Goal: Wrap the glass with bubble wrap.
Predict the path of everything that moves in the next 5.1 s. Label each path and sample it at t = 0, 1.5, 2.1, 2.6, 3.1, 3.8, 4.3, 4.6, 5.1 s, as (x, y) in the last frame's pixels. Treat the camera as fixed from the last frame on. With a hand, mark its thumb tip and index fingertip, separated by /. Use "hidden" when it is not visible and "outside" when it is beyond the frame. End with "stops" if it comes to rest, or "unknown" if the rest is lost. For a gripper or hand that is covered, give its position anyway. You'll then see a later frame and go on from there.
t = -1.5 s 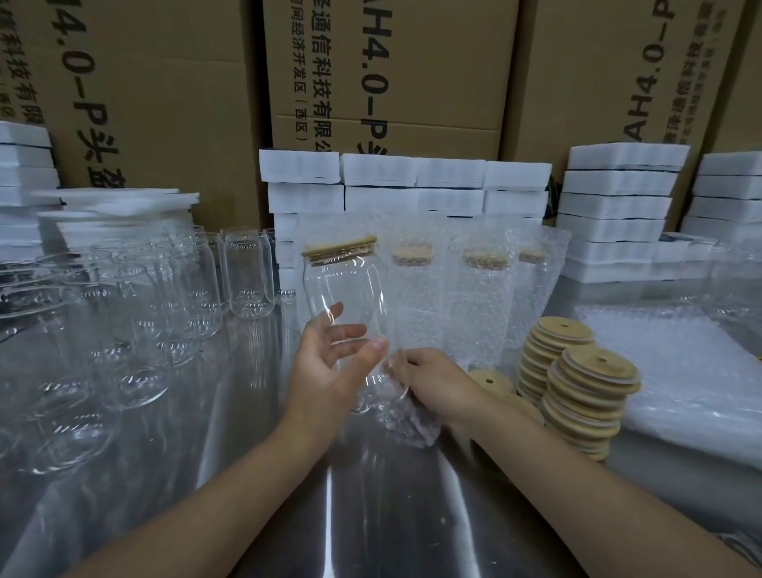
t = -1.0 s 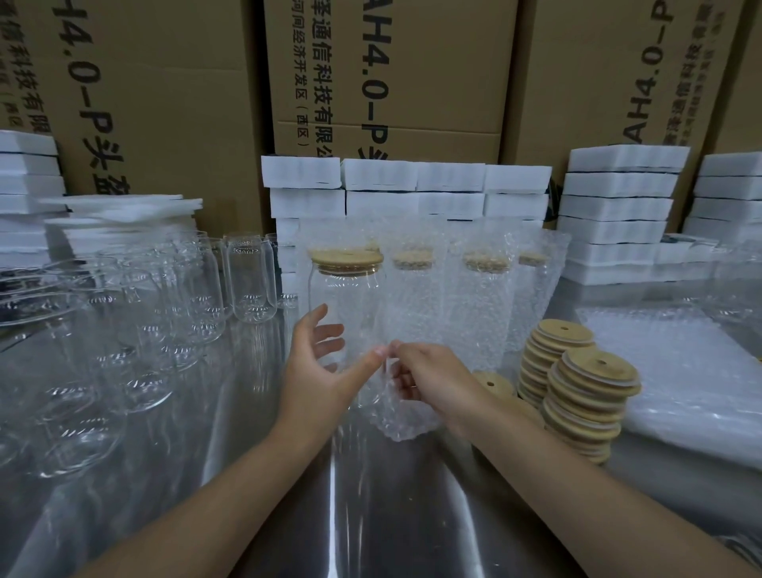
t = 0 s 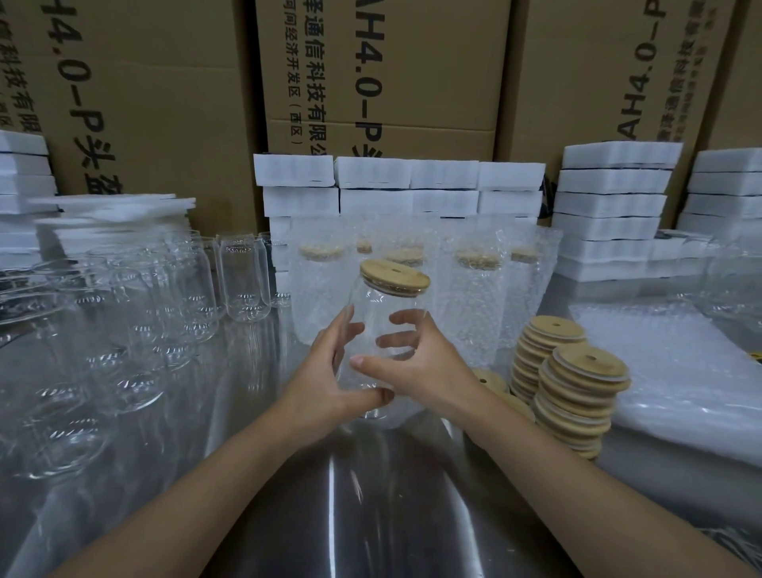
glass jar with wooden lid: (383, 337) (408, 314) (390, 318) (410, 301) (379, 318) (344, 309) (390, 303) (376, 322) (364, 319)
bubble wrap bag: (399, 399) (410, 378) (402, 383) (400, 368) (382, 385) (382, 409) (387, 390) (375, 378) (364, 337)
left hand: (389, 398)/(356, 301) (368, 359)/(358, 314) (412, 406)/(361, 315) (397, 368)/(343, 288) (398, 375)/(344, 295) (360, 320)/(326, 274) (409, 397)/(374, 318) (405, 379)/(366, 313) (402, 372)/(320, 259)
right hand: (351, 359)/(385, 315) (382, 312)/(424, 287) (374, 323)/(404, 287) (381, 324)/(425, 280) (350, 356)/(392, 290) (337, 397)/(365, 326) (353, 361)/(384, 308) (345, 369)/(385, 294) (346, 355)/(372, 270)

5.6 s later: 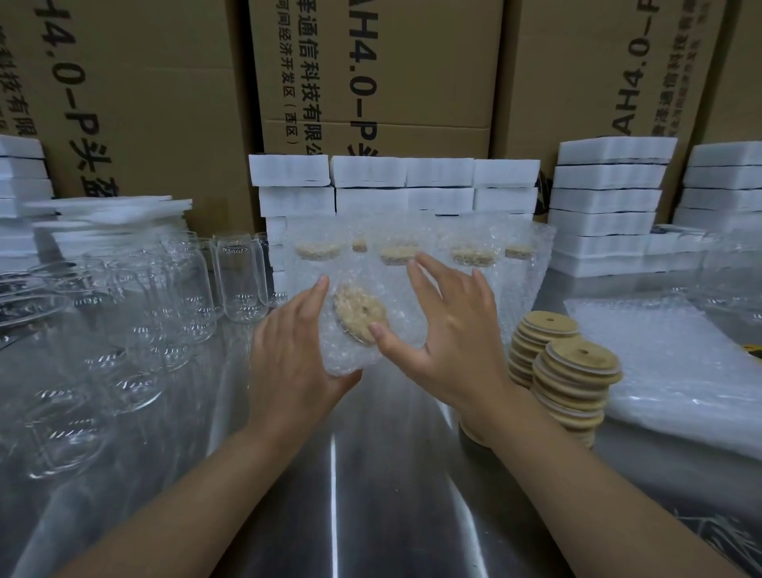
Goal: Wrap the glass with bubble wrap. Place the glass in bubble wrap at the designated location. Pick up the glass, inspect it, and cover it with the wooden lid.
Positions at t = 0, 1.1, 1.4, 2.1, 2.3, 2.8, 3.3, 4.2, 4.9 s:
glass jar with wooden lid: (361, 324) (370, 337) (363, 325) (373, 306) (349, 307) (353, 299) (376, 288) (383, 284) (383, 284)
bubble wrap bag: (361, 334) (364, 345) (363, 334) (369, 310) (344, 306) (349, 301) (375, 289) (383, 284) (383, 284)
clear glass jar: (240, 278) (240, 278) (240, 278) (240, 278) (240, 278) (240, 278) (240, 278) (243, 275) (358, 308)
left hand: (363, 365)/(319, 273) (377, 387)/(340, 285) (391, 372)/(327, 270) (363, 336)/(319, 292) (350, 358)/(332, 312) (358, 355)/(287, 282) (365, 323)/(310, 278) (254, 263)/(258, 254) (374, 326)/(383, 300)
right hand: (374, 321)/(398, 278) (384, 310)/(390, 266) (408, 295)/(440, 237) (345, 326)/(429, 245) (337, 325)/(378, 251) (345, 339)/(402, 258) (365, 326)/(417, 277) (354, 314)/(396, 279) (346, 332)/(394, 284)

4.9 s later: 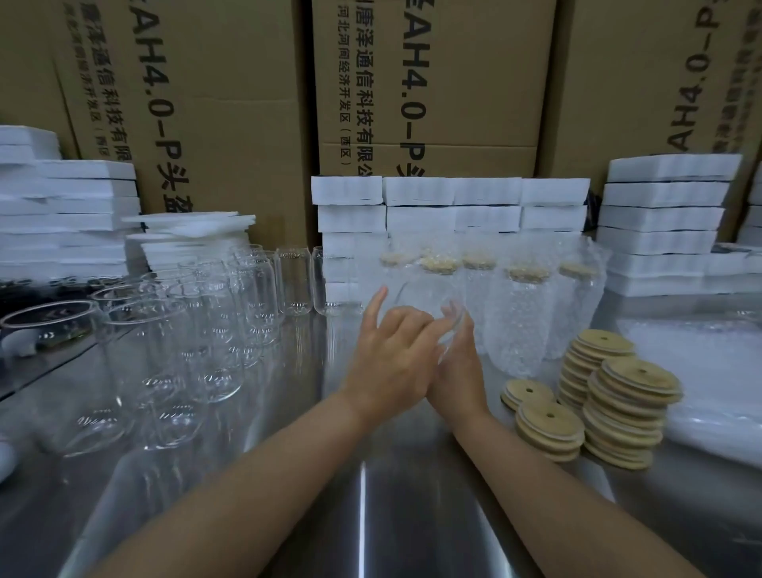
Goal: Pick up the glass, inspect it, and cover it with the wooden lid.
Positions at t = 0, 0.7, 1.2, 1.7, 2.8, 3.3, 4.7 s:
clear glass jar: (419, 319) (414, 326) (395, 339) (402, 341) (380, 336) (388, 340) (395, 342)
left hand: (436, 337)/(445, 313) (421, 377)/(395, 308) (405, 360)/(372, 312) (381, 366)/(368, 309) (389, 368)/(359, 312) (401, 362)/(372, 313) (366, 314)/(399, 332)
right hand: (406, 341)/(449, 298) (378, 355)/(424, 307) (382, 354)/(411, 298) (375, 355)/(415, 319) (416, 336)/(402, 309) (377, 348)/(408, 312) (377, 352)/(407, 305)

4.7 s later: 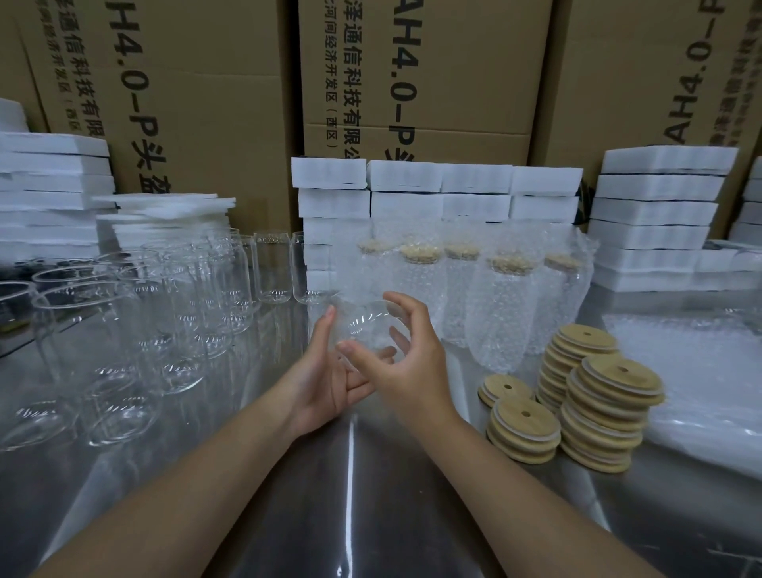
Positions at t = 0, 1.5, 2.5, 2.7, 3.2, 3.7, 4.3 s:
clear glass jar: (364, 334) (370, 325) (399, 339) (401, 335) (404, 336) (407, 341) (401, 343)
left hand: (336, 303)/(375, 322) (359, 319)/(341, 285) (405, 375)/(378, 295) (411, 357)/(385, 307) (388, 338)/(385, 300) (376, 328)/(388, 309) (395, 335)/(390, 313)
right hand: (339, 344)/(378, 294) (365, 319)/(394, 301) (417, 296)/(399, 314) (415, 299)/(412, 299) (414, 292)/(415, 300) (419, 288)/(421, 304) (399, 293)/(420, 293)

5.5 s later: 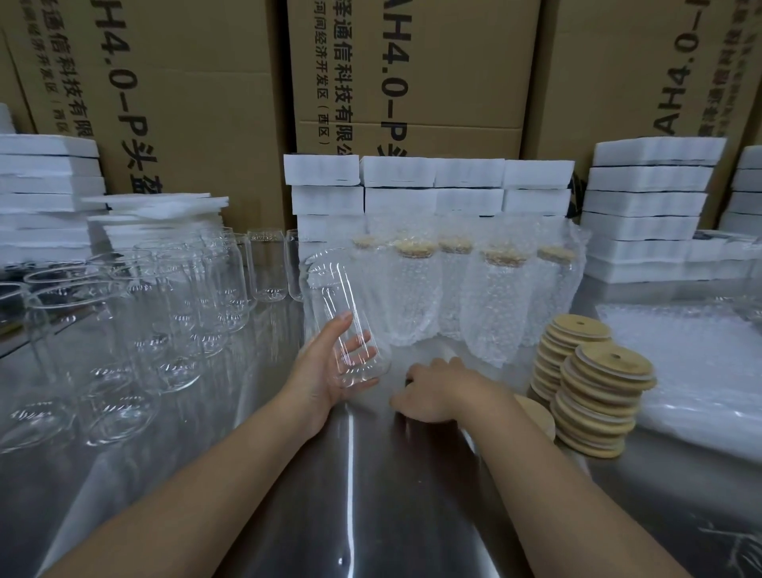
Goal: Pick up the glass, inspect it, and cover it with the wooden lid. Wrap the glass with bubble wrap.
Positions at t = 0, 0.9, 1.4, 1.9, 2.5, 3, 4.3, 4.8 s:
clear glass jar: (342, 318) (385, 333) (391, 344) (389, 343) (391, 340) (390, 343) (350, 311) (342, 309)
round wooden lid: hidden (441, 265) (416, 281) (407, 282) (410, 275) (408, 275) (346, 242) (335, 240)
bubble wrap bag: hidden hidden hidden hidden (713, 354) (705, 353) (427, 334) (432, 331)
left hand: (364, 317)/(360, 317) (408, 370)/(375, 308) (415, 382)/(387, 315) (412, 378)/(384, 314) (410, 367)/(379, 309) (406, 369)/(371, 310) (377, 329)/(337, 290) (371, 326)/(333, 290)
right hand: (392, 397)/(408, 371) (426, 273)/(448, 274) (415, 287)/(405, 269) (408, 287)/(402, 268) (453, 262)/(447, 265) (652, 347)/(663, 337) (392, 388)/(398, 363) (422, 368)/(426, 381)

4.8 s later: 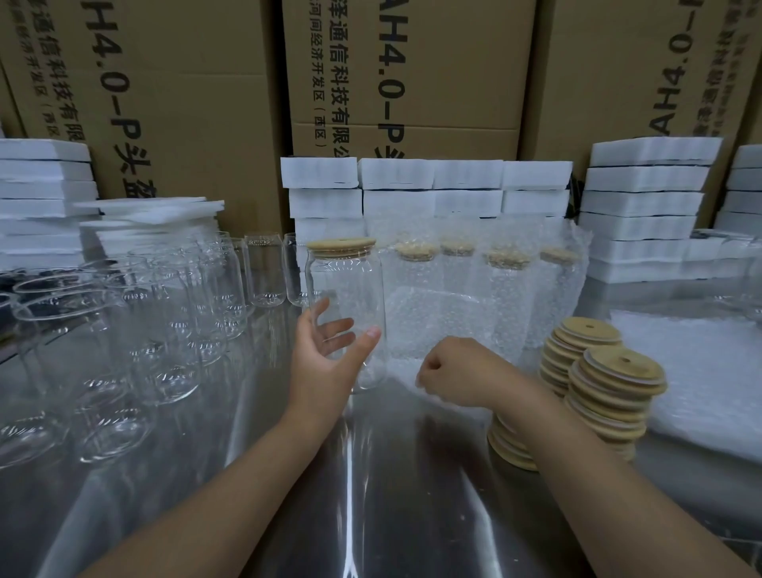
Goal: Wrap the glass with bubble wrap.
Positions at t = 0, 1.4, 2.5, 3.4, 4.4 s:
clear glass jar: (345, 316) (385, 336) (413, 313) (423, 308) (362, 340)
round wooden lid: (341, 247) (391, 271) (446, 257) (445, 249) (349, 276)
bubble wrap bag: (438, 337) (464, 353) (452, 354) (439, 376) (384, 365)
left hand: (376, 333)/(335, 296) (409, 351)/(363, 304) (366, 331)/(379, 348) (394, 337)/(341, 279) (361, 303)/(289, 256)
right hand: (426, 374)/(430, 387) (412, 385)/(404, 337) (389, 320)/(426, 297) (393, 313)/(435, 289) (349, 403)/(375, 333)

